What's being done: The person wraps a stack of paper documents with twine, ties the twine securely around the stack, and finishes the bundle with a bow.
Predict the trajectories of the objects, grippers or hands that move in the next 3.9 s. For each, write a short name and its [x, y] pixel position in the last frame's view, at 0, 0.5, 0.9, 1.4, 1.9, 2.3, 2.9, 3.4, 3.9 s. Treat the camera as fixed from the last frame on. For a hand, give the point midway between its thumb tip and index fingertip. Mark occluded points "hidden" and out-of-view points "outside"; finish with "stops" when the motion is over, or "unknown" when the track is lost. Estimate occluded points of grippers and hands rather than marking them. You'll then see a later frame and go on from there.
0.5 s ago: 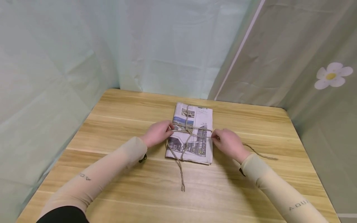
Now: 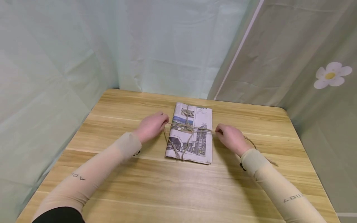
left hand: [161, 122] [149, 121] [136, 118] [149, 123] [169, 126] [167, 126] [169, 128] [167, 130] [163, 128]
right hand: [211, 133] [219, 134] [220, 134] [213, 132] [197, 134] [201, 131] [203, 132] stops

